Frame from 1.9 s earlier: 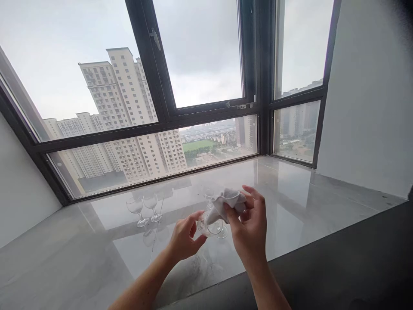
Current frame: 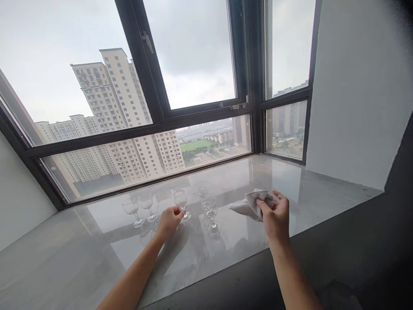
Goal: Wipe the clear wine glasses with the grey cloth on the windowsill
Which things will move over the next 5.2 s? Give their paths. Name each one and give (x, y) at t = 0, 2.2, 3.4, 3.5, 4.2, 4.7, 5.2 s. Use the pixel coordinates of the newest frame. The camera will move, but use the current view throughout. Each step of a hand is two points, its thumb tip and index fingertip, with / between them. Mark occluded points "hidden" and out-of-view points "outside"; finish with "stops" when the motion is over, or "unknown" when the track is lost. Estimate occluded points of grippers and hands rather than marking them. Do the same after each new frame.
grey cloth: (256, 204) (251, 207) (204, 218) (204, 219) (204, 220) (207, 220) (202, 220)
clear wine glass: (148, 208) hidden (194, 223) stops
right hand: (256, 196)/(271, 190) (249, 202)/(264, 196) (203, 221)/(210, 201) (204, 222)/(209, 201) (210, 225)/(209, 196) (215, 227)/(211, 196) (220, 226)/(204, 200)

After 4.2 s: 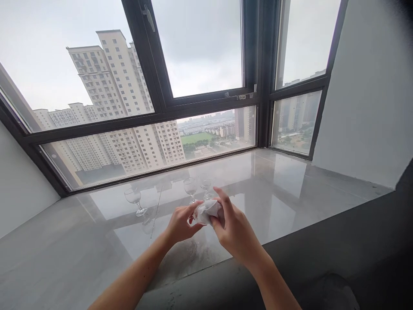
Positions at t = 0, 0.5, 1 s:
right hand: (216, 217)/(215, 188) (220, 219)/(217, 188) (225, 219)/(210, 192)

